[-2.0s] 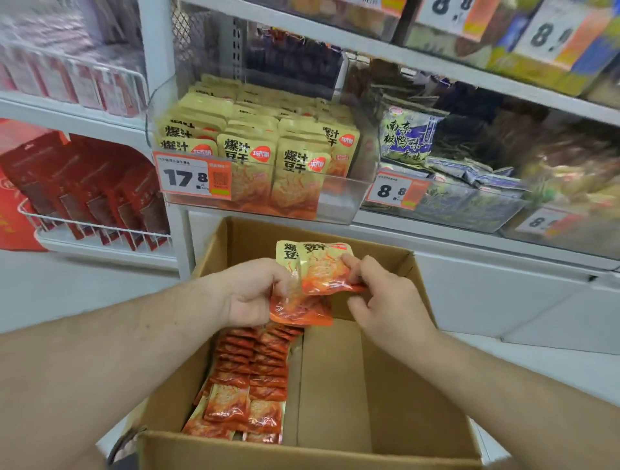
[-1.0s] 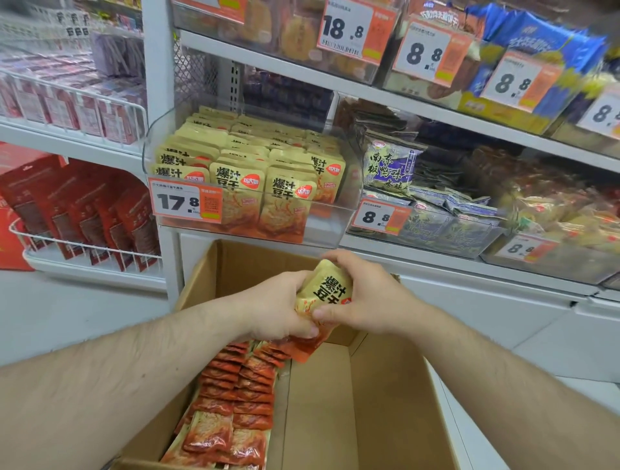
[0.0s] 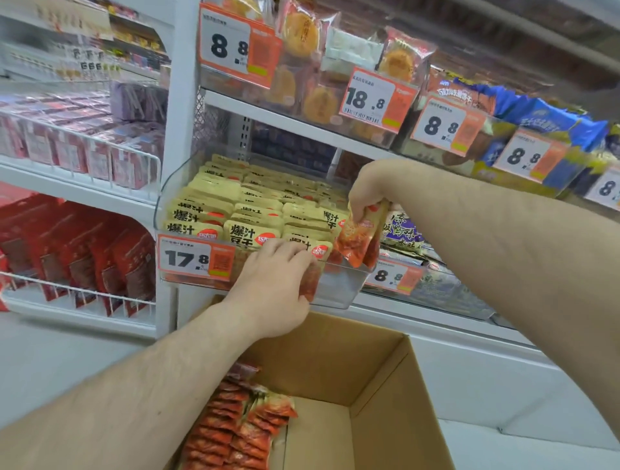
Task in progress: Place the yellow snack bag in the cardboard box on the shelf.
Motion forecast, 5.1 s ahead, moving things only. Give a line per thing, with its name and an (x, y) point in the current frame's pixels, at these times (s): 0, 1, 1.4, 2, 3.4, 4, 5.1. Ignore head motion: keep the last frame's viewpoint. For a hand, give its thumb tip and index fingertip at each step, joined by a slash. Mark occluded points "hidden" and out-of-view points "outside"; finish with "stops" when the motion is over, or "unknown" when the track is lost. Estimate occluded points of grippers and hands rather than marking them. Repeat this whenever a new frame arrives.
yellow and orange snack bag: (360, 235) (338, 245) stops
yellow and orange snack bag: hidden hidden hidden hidden (240, 399) (233, 397) (308, 393)
yellow and orange snack bag: hidden hidden hidden (280, 405) (274, 409) (290, 371) (330, 363)
left hand: (306, 289)/(319, 252) (295, 300)/(313, 283) (297, 297)/(315, 282) (257, 365)/(268, 351) (259, 381)/(250, 367) (241, 375)/(237, 378) (335, 385)/(342, 337)
right hand: (353, 216)/(365, 214) (341, 230)/(344, 201) (341, 235)/(341, 196) (304, 373)/(295, 371) (284, 429)/(287, 417) (306, 384)/(309, 388) (333, 366)/(339, 303)

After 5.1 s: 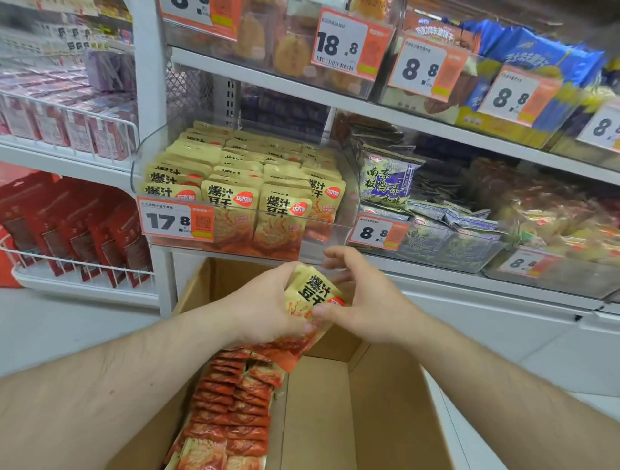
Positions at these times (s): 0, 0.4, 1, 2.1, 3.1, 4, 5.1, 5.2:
yellow and orange snack bag: (308, 310) (314, 317) (317, 316) (328, 198) (321, 210) stops
left hand: (312, 329)/(318, 286) (323, 334)/(327, 273) (324, 337)/(334, 247) (270, 252)/(284, 220) (272, 255)/(282, 226) (238, 313)/(243, 289) (236, 308)/(229, 289) (238, 313)/(230, 290)
right hand: (310, 312)/(317, 255) (316, 317)/(312, 265) (315, 320)/(320, 303) (320, 190)/(330, 180) (334, 192)/(331, 181) (285, 335)/(281, 336) (288, 333)/(277, 320) (296, 346)/(287, 339)

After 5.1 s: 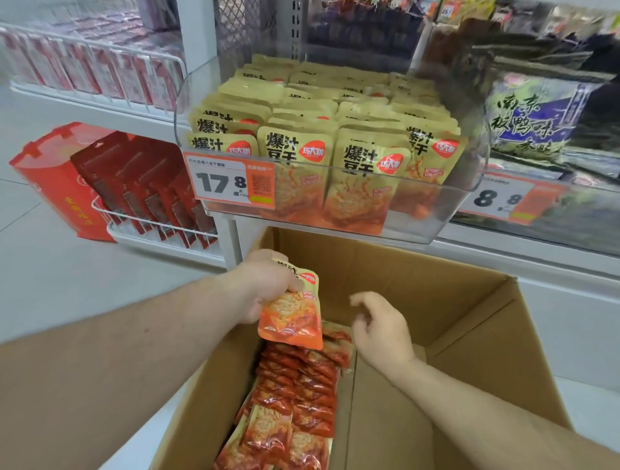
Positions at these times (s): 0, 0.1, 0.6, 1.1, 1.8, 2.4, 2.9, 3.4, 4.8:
yellow and orange snack bag: (292, 308) (289, 312) (288, 322) (297, 326) (324, 307) hidden hidden hidden hidden
yellow and orange snack bag: (335, 341) (335, 341) (334, 338) (335, 316) (348, 284) (423, 257) (466, 114) (425, 148) (428, 173)
left hand: (301, 288)/(294, 264) (303, 293)/(295, 264) (285, 310)/(286, 298) (307, 285)/(326, 301) (361, 279)/(366, 233) (403, 253)/(398, 167) (364, 222)/(376, 159) (363, 226)/(374, 171) (314, 294)/(324, 269)
right hand: (362, 320)/(349, 302) (370, 331)/(358, 321) (352, 333)/(343, 319) (368, 348)/(347, 303) (404, 290)/(408, 215) (436, 257)/(428, 216) (460, 92)/(476, 75) (427, 157)/(446, 134) (370, 290)/(369, 289)

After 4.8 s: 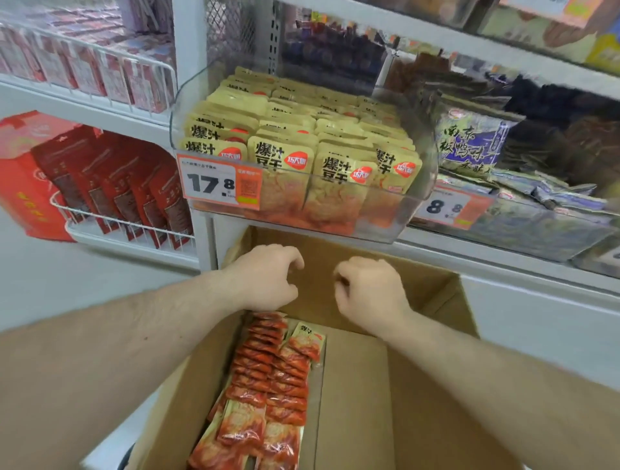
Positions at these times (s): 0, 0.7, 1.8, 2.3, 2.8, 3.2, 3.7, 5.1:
yellow and orange snack bag: hidden (282, 320) (260, 333) (295, 324) (304, 321) hidden hidden hidden
yellow and orange snack bag: (306, 342) (306, 342) (293, 357) (344, 288) (326, 294) (382, 294) (445, 159) (387, 194)
left hand: (293, 287)/(302, 265) (292, 307)/(278, 310) (265, 321)/(262, 287) (285, 314)/(300, 281) (318, 302)/(327, 241) (374, 300)/(409, 199) (346, 232)/(360, 183) (334, 223)/(351, 180)
right hand: (342, 283)/(341, 283) (322, 321)/(322, 321) (283, 373)/(295, 349) (358, 311)/(349, 282) (349, 360)/(336, 304) (377, 303)/(376, 243) (451, 143)/(479, 128) (380, 184)/(387, 115)

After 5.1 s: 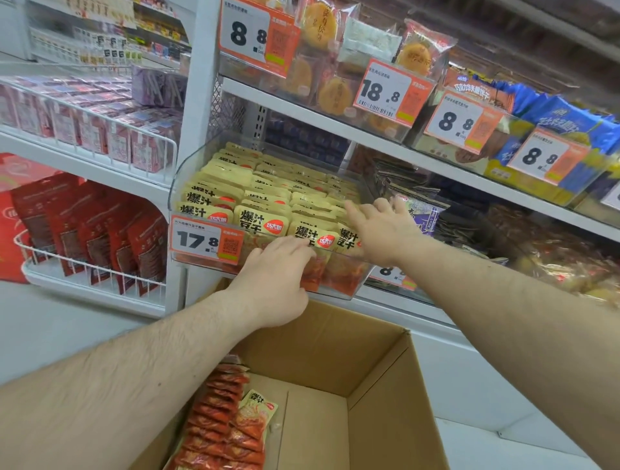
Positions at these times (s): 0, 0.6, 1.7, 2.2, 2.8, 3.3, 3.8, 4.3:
yellow and orange snack bag: hidden hidden (235, 349) (233, 358) (256, 367) hidden hidden hidden
yellow and orange snack bag: (254, 413) (254, 413) (254, 413) (264, 426) (292, 353) (318, 317) (381, 239) (356, 218)
left hand: (302, 280)/(318, 245) (247, 367)/(255, 352) (236, 356)/(239, 339) (223, 359)/(238, 344) (260, 370)/(290, 352) (317, 329)/(323, 291) (318, 290)/(324, 248) (306, 291)/(323, 251)
right hand: (342, 248)/(349, 195) (258, 407)/(271, 411) (259, 396)/(256, 400) (256, 433)/(268, 434) (294, 364)/(297, 362) (322, 324)/(346, 295) (384, 239)/(400, 230) (353, 215)/(361, 178)

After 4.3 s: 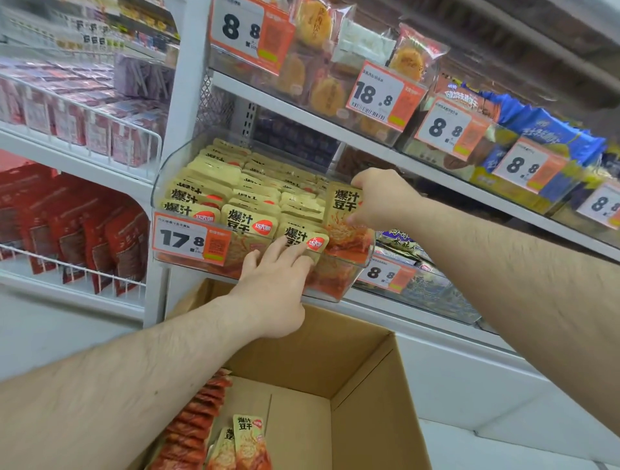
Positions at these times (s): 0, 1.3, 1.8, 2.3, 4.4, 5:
yellow and orange snack bag: (346, 221) (327, 263) (339, 264) stops
yellow and orange snack bag: (251, 442) (251, 442) (251, 442) hidden (247, 435) (234, 441)
left hand: (294, 294)/(312, 253) (292, 291)/(309, 251) (279, 236)/(289, 197) (276, 171)/(267, 153) (238, 351)/(242, 343) (229, 352)/(223, 338)
right hand: (343, 218)/(352, 181) (318, 278)/(327, 213) (298, 200)/(320, 206) (297, 167)/(320, 167) (228, 443)/(261, 432) (243, 358)/(250, 357)

